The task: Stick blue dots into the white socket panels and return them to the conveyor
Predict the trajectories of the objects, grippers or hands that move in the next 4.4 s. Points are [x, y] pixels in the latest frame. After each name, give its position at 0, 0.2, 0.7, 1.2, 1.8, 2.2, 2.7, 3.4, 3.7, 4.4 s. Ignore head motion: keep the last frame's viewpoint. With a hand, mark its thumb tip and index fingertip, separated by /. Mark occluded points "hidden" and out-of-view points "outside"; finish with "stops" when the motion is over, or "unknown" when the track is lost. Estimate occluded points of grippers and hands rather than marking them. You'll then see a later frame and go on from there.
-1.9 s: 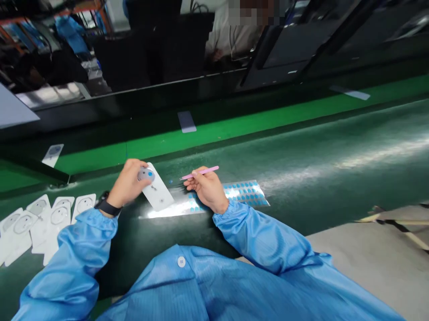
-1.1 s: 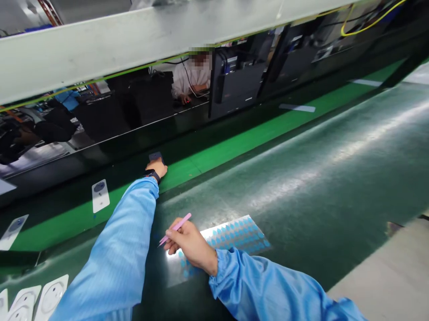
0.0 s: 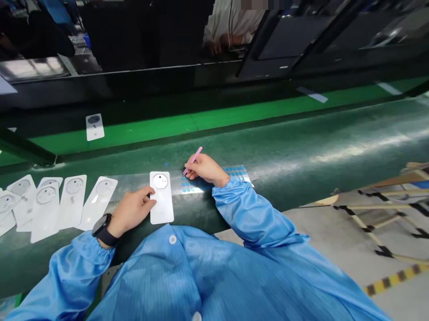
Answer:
pink tweezers: [193, 160] [192, 160] [187, 162] [175, 166] [175, 166] [175, 166] [174, 166] [181, 166] [181, 173] [182, 182]
blue dot sticker: hidden hidden [175, 182] [168, 188] [168, 188] [168, 188] [168, 188] hidden hidden hidden
left hand: [153, 200]/[156, 196] [155, 195]/[156, 188] [163, 200]/[164, 184] [163, 202]/[164, 189] [162, 203]/[161, 195] [162, 202]/[160, 195] [161, 201]/[165, 192] stops
right hand: [182, 167]/[186, 168] [182, 168]/[186, 169] [175, 167]/[179, 171] [166, 174]/[170, 179] [166, 174]/[170, 179] [166, 175]/[170, 179] [166, 175]/[169, 178] [168, 174]/[173, 175] [169, 181]/[173, 183] [170, 185]/[171, 189]

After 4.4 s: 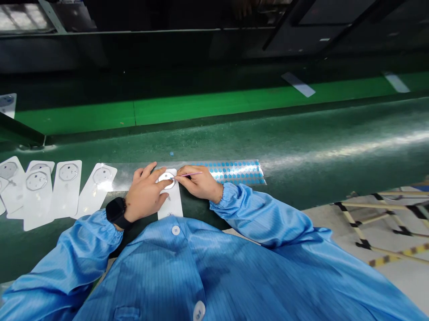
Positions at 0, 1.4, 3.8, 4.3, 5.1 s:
pink tweezers: [188, 175] [189, 172] [213, 156] [213, 157] [206, 158]
white socket panel: [170, 193] [170, 194] [21, 107] stops
white socket panel: [97, 189] [97, 189] [97, 194] [100, 203] [137, 199]
left hand: [164, 193]/[172, 183] [163, 191]/[171, 183] [100, 188]/[84, 179] [97, 212]/[81, 201] unknown
right hand: [174, 177]/[175, 181] [174, 176]/[176, 180] [198, 156]/[203, 157] [198, 158]/[203, 159] [187, 161]/[193, 162]

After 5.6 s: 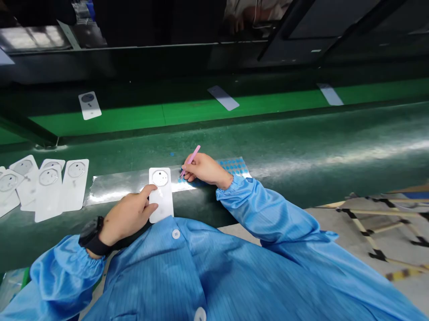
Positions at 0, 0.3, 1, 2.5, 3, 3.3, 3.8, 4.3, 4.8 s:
pink tweezers: [190, 160] [189, 161] [179, 157] [178, 160] [183, 164] [183, 168] [184, 176] stops
blue dot sticker: [179, 180] [180, 180] [168, 179] [168, 179] hidden hidden hidden hidden hidden
left hand: [154, 204]/[156, 190] [157, 185]/[155, 172] [164, 192]/[164, 173] [162, 192]/[167, 185] stops
right hand: [178, 168]/[183, 171] [180, 168]/[183, 171] [168, 166]/[171, 170] [168, 168]/[171, 169] [170, 170]/[174, 172] [170, 173]/[173, 177] [170, 177]/[172, 182] stops

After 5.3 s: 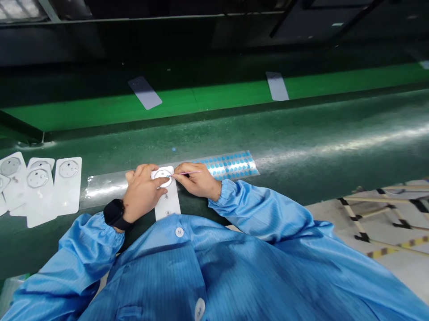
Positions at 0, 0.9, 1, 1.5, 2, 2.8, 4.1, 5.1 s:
pink tweezers: [186, 172] [187, 168] [187, 168] [187, 170] [186, 169] [194, 156] [212, 141] [186, 161]
white socket panel: [166, 192] [165, 191] [165, 191] [166, 191] [166, 191] [166, 192] [71, 116] [71, 116]
white socket panel: [145, 93] [145, 93] [145, 93] [145, 93] [145, 93] [145, 93] [72, 82] [168, 224]
left hand: [161, 189]/[168, 182] [162, 188]/[168, 182] [162, 188]/[167, 182] [161, 188]/[161, 181] [162, 188]/[166, 180] [159, 187]/[160, 174] [66, 95]/[72, 89] [152, 210]/[149, 199]
right hand: [172, 176]/[174, 179] [172, 172]/[174, 175] [171, 173]/[174, 175] [171, 175]/[174, 178] [171, 173]/[173, 176] [178, 159]/[183, 161] [197, 143]/[199, 148] [176, 170]/[181, 172]

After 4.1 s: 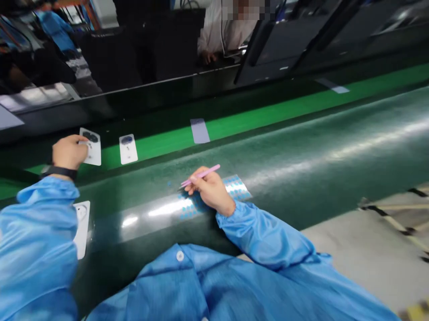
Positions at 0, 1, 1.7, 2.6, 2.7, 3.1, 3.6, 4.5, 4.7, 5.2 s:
pink tweezers: [200, 176] [183, 193] [186, 197] [170, 190] [170, 190] [170, 190] [170, 191] [173, 190] [176, 192] [177, 204]
white socket panel: [90, 147] [162, 247] [163, 238] [160, 236] stops
blue dot sticker: hidden [179, 215] [182, 219] [165, 215] [165, 215] [165, 215] [165, 215] hidden hidden hidden
left hand: [85, 154]/[89, 147] [155, 248]/[152, 236] [159, 227]/[155, 213] [161, 225]/[158, 212] [161, 225]/[158, 212] [161, 224]/[158, 212] [162, 224]/[160, 214] [160, 225]/[166, 217] stops
right hand: [187, 180]/[191, 182] [176, 203]/[179, 206] [177, 206]/[183, 207] [162, 199]/[166, 206] [162, 199]/[166, 206] [162, 200]/[167, 206] [162, 200]/[167, 205] [163, 199]/[168, 200] [166, 202]/[170, 203] [166, 210]/[171, 213]

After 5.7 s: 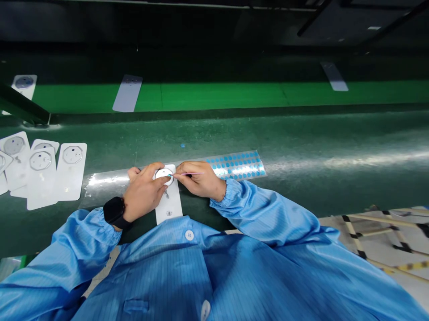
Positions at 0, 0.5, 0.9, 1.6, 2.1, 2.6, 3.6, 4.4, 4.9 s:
pink tweezers: [186, 175] [185, 174] [188, 170] [207, 145] [207, 141] [208, 136] [201, 144] [191, 153] [191, 152]
white socket panel: [168, 193] [168, 193] [168, 196] [176, 200] [157, 20] stops
white socket panel: [127, 94] [127, 94] [127, 94] [127, 94] [77, 43] [110, 95] [169, 191] [173, 191] [173, 191]
blue dot sticker: hidden hidden hidden hidden hidden hidden [188, 163] [174, 174] [174, 174]
left hand: [163, 183]/[169, 181] [163, 183]/[169, 180] [163, 183]/[168, 180] [157, 177]/[157, 163] [114, 71]/[102, 59] unknown
right hand: [173, 176]/[177, 180] [173, 175]/[176, 180] [173, 174]/[176, 178] [194, 145]/[195, 149] [196, 139]/[196, 145] [193, 134]/[198, 141] [187, 152]/[193, 153] [175, 161]/[180, 164] [175, 160]/[181, 163]

